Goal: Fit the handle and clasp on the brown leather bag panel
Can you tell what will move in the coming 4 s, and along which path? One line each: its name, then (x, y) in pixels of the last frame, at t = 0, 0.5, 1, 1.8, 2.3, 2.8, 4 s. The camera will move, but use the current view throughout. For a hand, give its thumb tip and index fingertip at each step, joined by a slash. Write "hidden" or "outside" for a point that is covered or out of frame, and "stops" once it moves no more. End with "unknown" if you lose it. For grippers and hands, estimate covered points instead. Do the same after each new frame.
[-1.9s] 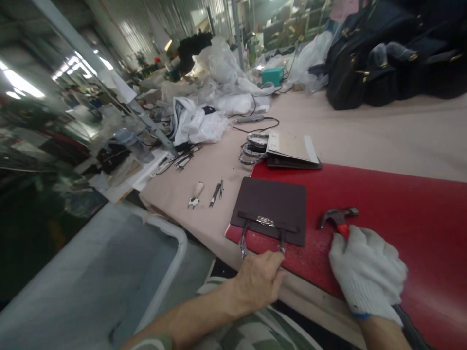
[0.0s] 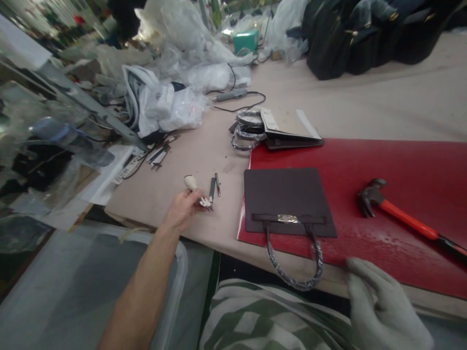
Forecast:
brown leather bag panel with handle: (287, 201) (293, 205) (311, 231) (314, 221) (300, 218) hidden (298, 224)
white tape-wrapped two-prong punch: (198, 192) (250, 201) (263, 217) (255, 222) (241, 217) (236, 217) (242, 227)
left hand: (206, 189)/(202, 195) (261, 205)/(254, 199) (271, 218)/(265, 216) (268, 225)/(264, 220) (254, 220)/(253, 216) (245, 214)/(248, 218) (256, 226)/(252, 224)
right hand: (354, 274)/(350, 261) (318, 269)/(312, 264) (294, 271)/(285, 271) (286, 268)/(279, 280) (270, 239)/(270, 233) unknown

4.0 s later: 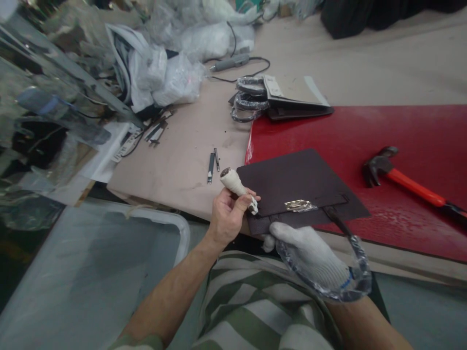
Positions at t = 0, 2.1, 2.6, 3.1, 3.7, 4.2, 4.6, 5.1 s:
brown leather bag panel with handle: (299, 192) (298, 172) (298, 172) (298, 172) (288, 171) (294, 173) (298, 171) (285, 178)
red-handled claw hammer: (429, 196) (427, 190) hidden hidden (404, 204) stops
white tape-wrapped two-prong punch: (239, 191) (269, 192) (272, 190) (271, 193) (263, 197) (245, 185) (244, 180) (289, 166)
left hand: (254, 191)/(251, 193) (275, 199)/(275, 193) (275, 199)/(274, 195) (275, 200)/(275, 194) (271, 201)/(270, 190) (258, 187)/(258, 186) (256, 182)/(255, 183) (309, 172)/(304, 174)
right hand: (269, 222)/(270, 233) (421, 197)/(437, 186) unknown

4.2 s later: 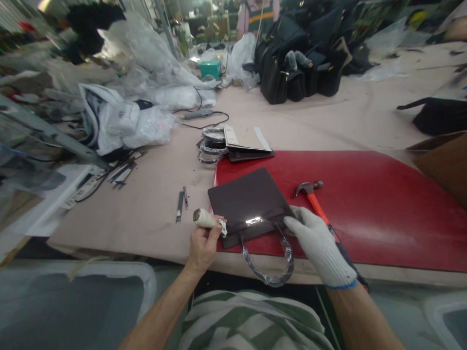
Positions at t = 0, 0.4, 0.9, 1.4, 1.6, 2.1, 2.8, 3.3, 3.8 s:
brown leather bag panel with handle: (250, 205) (251, 204) (241, 213) (235, 219) (234, 218) (233, 219) (225, 217) (214, 212) (214, 207)
white tape-wrapped two-prong punch: (209, 222) (208, 217) (238, 205) (226, 219) (226, 218) (226, 216) (223, 211) (228, 212) (235, 221)
left hand: (219, 223)/(222, 220) (217, 219)/(219, 217) (250, 210)/(252, 209) (235, 226)/(241, 222) (235, 224)/(240, 220) (238, 222)/(241, 220) (234, 217)/(237, 216) (237, 220)/(238, 216) (240, 229)/(240, 226)
right hand: (284, 218)/(287, 217) (281, 211)/(276, 209) (260, 239)/(257, 235) (252, 245)/(247, 237) (250, 244)/(245, 237) (247, 247)/(244, 236) (243, 243)/(244, 244) (238, 238)/(239, 238) (250, 245)/(251, 250)

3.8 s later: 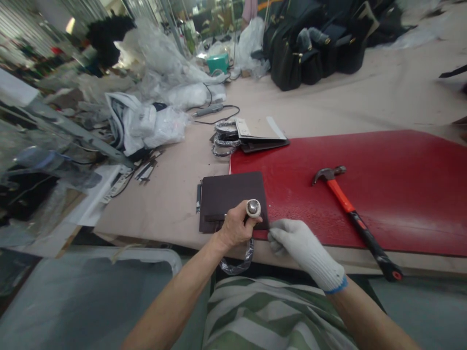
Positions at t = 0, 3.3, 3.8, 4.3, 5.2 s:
brown leather bag panel with handle: (233, 200) (233, 200) (233, 200) (231, 200) (263, 191)
white tape-wrapped two-prong punch: (253, 209) hidden (257, 213) (176, 182) (183, 197)

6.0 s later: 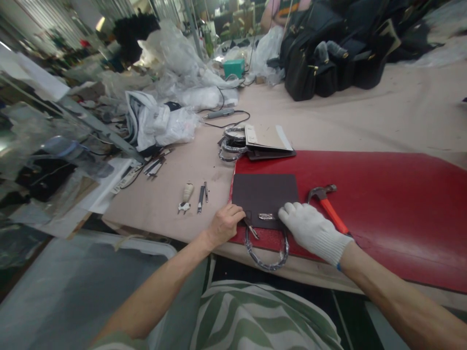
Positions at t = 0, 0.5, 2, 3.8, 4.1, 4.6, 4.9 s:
brown leather bag panel with handle: (265, 200) (264, 201) (260, 210) (269, 228) (273, 226) (267, 227) (263, 227)
flat dark metal chisel: (201, 199) (201, 199) (202, 200) (248, 224) (243, 221) (240, 226) (239, 225)
left hand: (237, 215)/(245, 218) (232, 219)/(241, 223) (206, 206)/(200, 205) (260, 229)/(249, 222) (255, 228)/(244, 220) (249, 233)/(240, 225) (250, 231)/(240, 224)
right hand: (291, 218)/(285, 219) (301, 226)/(284, 222) (269, 235)/(272, 214) (265, 251)/(252, 272) (260, 253)/(252, 273) (257, 256)/(252, 277) (255, 254)/(253, 276)

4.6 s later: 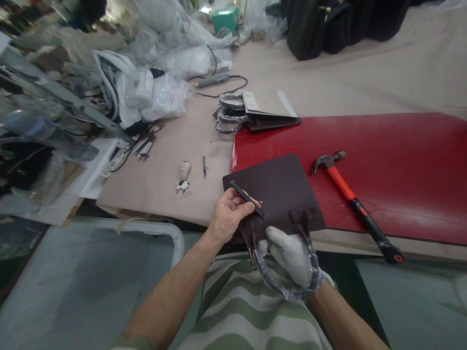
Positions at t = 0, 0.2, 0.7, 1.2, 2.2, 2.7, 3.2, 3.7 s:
brown leather bag panel with handle: (274, 197) (270, 198) (267, 194) (267, 193) (269, 191) (268, 192) (261, 182) (257, 185)
flat dark metal chisel: (247, 197) (246, 197) (246, 198) (247, 197) (247, 200) (248, 198) (250, 179) (255, 187)
left hand: (258, 203)/(246, 197) (258, 202)/(245, 197) (258, 204)/(244, 198) (258, 205)/(246, 198) (260, 205)/(247, 199) (256, 205)/(252, 199) (254, 190)/(253, 184) (256, 197)/(257, 194)
right hand: (266, 226)/(261, 246) (263, 224)/(262, 245) (260, 223)/(255, 232) (259, 221)/(256, 230) (257, 222)/(255, 238) (254, 219)/(253, 235) (243, 206)/(242, 210) (271, 257)/(272, 263)

